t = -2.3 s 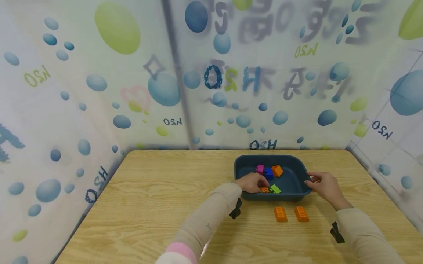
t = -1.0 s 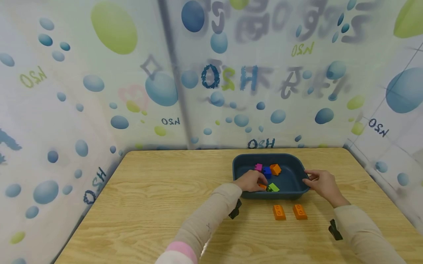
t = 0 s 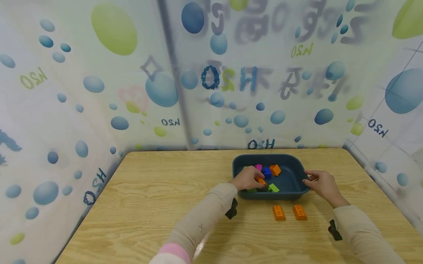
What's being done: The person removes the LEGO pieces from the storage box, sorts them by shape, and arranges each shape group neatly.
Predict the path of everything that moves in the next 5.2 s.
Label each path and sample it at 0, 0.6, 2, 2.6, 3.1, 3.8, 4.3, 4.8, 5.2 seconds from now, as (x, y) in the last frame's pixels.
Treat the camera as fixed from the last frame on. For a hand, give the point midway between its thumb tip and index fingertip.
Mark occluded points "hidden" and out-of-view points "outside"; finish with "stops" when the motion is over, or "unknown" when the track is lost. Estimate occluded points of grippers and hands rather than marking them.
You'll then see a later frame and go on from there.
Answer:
orange sloped LEGO brick: (262, 182) (263, 179) (263, 199) (261, 213) stops
left hand: (261, 182) (261, 180) (263, 200) (261, 214) (261, 215) (259, 214) (257, 215) (258, 212) (253, 206)

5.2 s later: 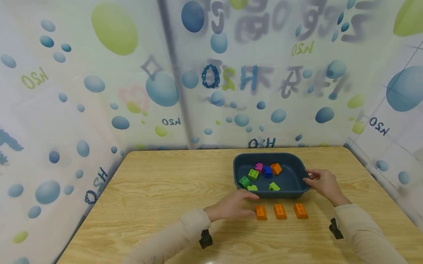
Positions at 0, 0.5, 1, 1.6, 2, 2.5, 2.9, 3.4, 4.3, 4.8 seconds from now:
left hand: (253, 205) (247, 180) (248, 174) (247, 181) (247, 182) (252, 183) (251, 184) (250, 181) (251, 180) (247, 189)

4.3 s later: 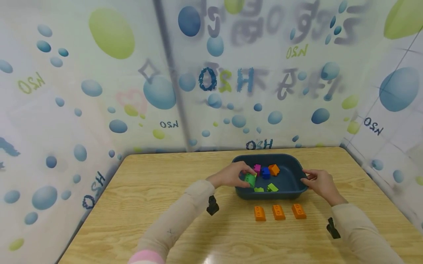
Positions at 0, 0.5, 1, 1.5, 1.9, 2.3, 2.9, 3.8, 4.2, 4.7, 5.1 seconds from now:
dark green LEGO brick: (250, 180) (246, 189) (242, 202) (240, 212) stops
left hand: (249, 181) (245, 190) (242, 204) (240, 213) (240, 216) (240, 215) (240, 215) (237, 206) (248, 190) (265, 173) (270, 161)

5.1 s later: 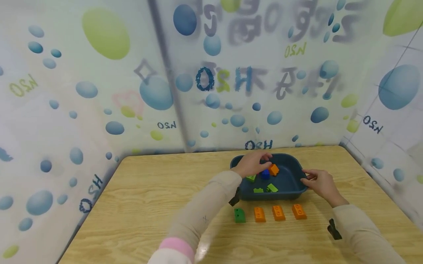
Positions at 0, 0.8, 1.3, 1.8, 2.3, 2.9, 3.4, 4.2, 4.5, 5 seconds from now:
orange rounded LEGO brick: (274, 170) (274, 170) (274, 169) (274, 170) (274, 170) (274, 170) (273, 170) (272, 163) (265, 158) (258, 159)
left hand: (269, 162) (272, 167) (275, 167) (274, 157) (273, 159) (273, 169) (272, 169) (269, 164) (263, 159) (256, 160)

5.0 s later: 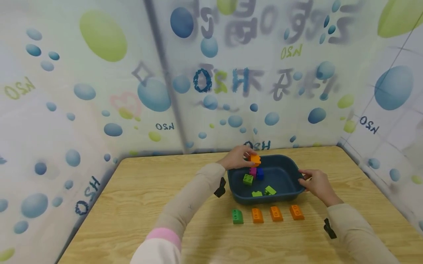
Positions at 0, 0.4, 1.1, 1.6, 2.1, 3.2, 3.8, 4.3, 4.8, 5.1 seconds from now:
orange rounded LEGO brick: (255, 160) (253, 167) (242, 181) (229, 189) (222, 201) (222, 214) (219, 215) stops
left hand: (254, 160) (251, 167) (238, 180) (224, 189) (219, 201) (217, 216) (214, 216) (214, 217) (213, 214) (219, 205)

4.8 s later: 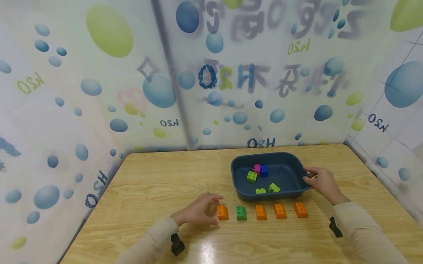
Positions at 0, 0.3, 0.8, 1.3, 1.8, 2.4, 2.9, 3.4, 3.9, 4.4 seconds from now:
lime green LEGO brick: (274, 188) (274, 188) (274, 188) (274, 188) (275, 187) (275, 188) (275, 188) (274, 187) (273, 185) (271, 179)
left hand: (217, 211) (223, 201) (254, 181) (270, 179) (274, 186) (273, 189) (273, 189) (273, 188) (272, 186) (270, 183)

